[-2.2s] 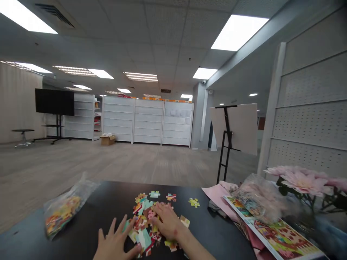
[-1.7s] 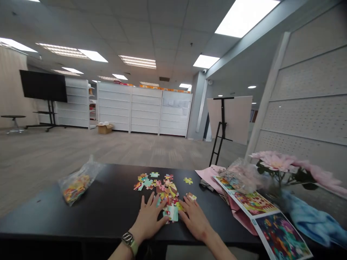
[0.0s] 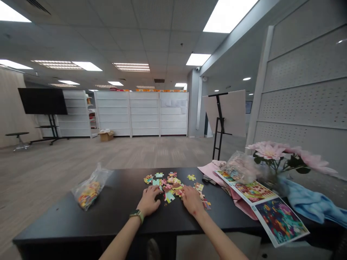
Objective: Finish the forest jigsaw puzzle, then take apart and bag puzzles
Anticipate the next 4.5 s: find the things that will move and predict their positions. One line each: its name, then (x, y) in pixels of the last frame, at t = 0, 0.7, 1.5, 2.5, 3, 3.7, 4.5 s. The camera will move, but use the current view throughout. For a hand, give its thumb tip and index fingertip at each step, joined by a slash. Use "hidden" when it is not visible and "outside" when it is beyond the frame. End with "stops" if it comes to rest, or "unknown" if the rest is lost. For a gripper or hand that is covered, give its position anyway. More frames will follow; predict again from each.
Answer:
sky and red roof corner puzzle piece: hidden (166, 204) (158, 198) (162, 204) (159, 203) stops
left hand: (158, 201)/(163, 194) (142, 208)/(145, 204) (157, 210)/(161, 203) (158, 221)/(163, 207) (155, 218)/(160, 206) (146, 207)/(149, 203) (149, 208)/(151, 204)
right hand: (184, 194)/(180, 191) (170, 210)/(169, 206) (171, 204)/(168, 201) (170, 207)/(164, 202) (169, 207)/(163, 204) (188, 171)/(184, 170) (191, 196)/(185, 183)

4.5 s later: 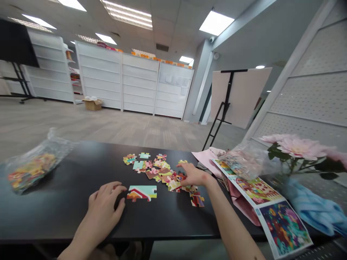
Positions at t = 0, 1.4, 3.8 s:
sky and red roof corner puzzle piece: (134, 193) (134, 193) (124, 190)
sky, roof edge and bush puzzle piece: hidden (173, 185) (152, 183)
right hand: (182, 186)/(176, 170) (185, 174)/(186, 172) (155, 179)/(149, 171)

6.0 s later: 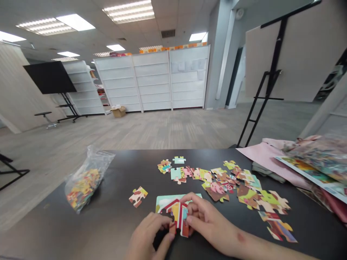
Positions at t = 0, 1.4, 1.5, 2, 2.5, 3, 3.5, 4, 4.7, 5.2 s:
yellow and red striped barn puzzle piece: (180, 217) (180, 223) (179, 223) (181, 224) (181, 226) (179, 225) (180, 222) stops
mint green puzzle piece: (176, 174) (176, 174) (176, 174) (176, 174) (176, 174) (176, 174) (176, 174) (177, 166) (168, 171) (162, 181)
green and yellow patterned puzzle piece: (164, 166) (164, 166) (164, 166) (164, 166) (164, 166) (164, 166) (164, 166) (162, 166) (158, 166) (155, 166)
left hand: (170, 231)/(173, 226) (174, 231)/(178, 224) (174, 230)/(177, 223) (173, 234)/(178, 225) (170, 235)/(176, 221) (171, 232)/(175, 219) (173, 193)/(177, 182) (172, 168)/(174, 170) (163, 168)/(163, 165) (155, 170)/(156, 159)
right hand: (181, 220)/(180, 208) (189, 224)/(188, 222) (188, 224)/(188, 225) (191, 235)/(189, 233) (190, 235)/(190, 233) (189, 231)/(190, 231) (185, 232)/(190, 231) (187, 227)/(193, 224) (238, 186)/(229, 180) (237, 185)/(224, 178)

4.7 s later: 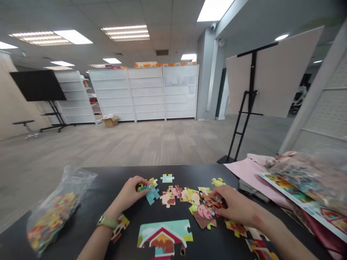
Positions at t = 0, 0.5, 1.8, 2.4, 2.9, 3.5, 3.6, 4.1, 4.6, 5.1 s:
mint green puzzle piece: (152, 194) (144, 206) stops
purple, red and orange puzzle piece: (264, 253) (264, 253) (264, 253) (264, 253) (264, 253) (264, 253) (264, 253) outside outside outside
lime green multicolored puzzle piece: hidden hidden (125, 187) hidden hidden (130, 188) (130, 188) (122, 194) (118, 195) (117, 194)
orange and brown patterned puzzle piece: (213, 199) (214, 198) (214, 199) (218, 187) (231, 168) (215, 181) (208, 194) hidden hidden hidden
left hand: (148, 189)/(148, 186) (139, 192)/(142, 178) (144, 192)/(149, 183) (143, 189)/(146, 183) (147, 191)/(147, 185) (139, 187)/(134, 183) (138, 185)/(133, 183) (123, 187)/(125, 188) stops
right hand: (224, 209)/(215, 201) (223, 207)/(211, 199) (223, 207)/(210, 200) (228, 194)/(214, 184) (233, 179)/(233, 170) (222, 191)/(216, 184) (220, 200)/(212, 195) outside/(258, 258) outside outside

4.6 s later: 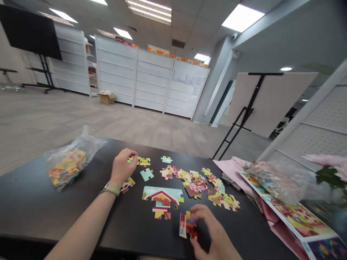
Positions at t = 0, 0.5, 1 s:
purple, red and orange puzzle piece: (188, 225) (141, 208) (147, 205)
left hand: (136, 155)/(137, 157) (135, 155)/(138, 157) (144, 192)/(149, 188)
right hand: (200, 239)/(193, 224) (156, 216)/(148, 205) (182, 193)/(173, 186)

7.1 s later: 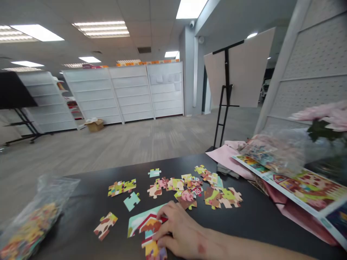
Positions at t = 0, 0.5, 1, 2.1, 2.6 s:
right hand: (156, 247)/(151, 244) (155, 249)/(151, 243) (159, 240)/(160, 244) (157, 239)/(154, 240) (161, 230)/(156, 230)

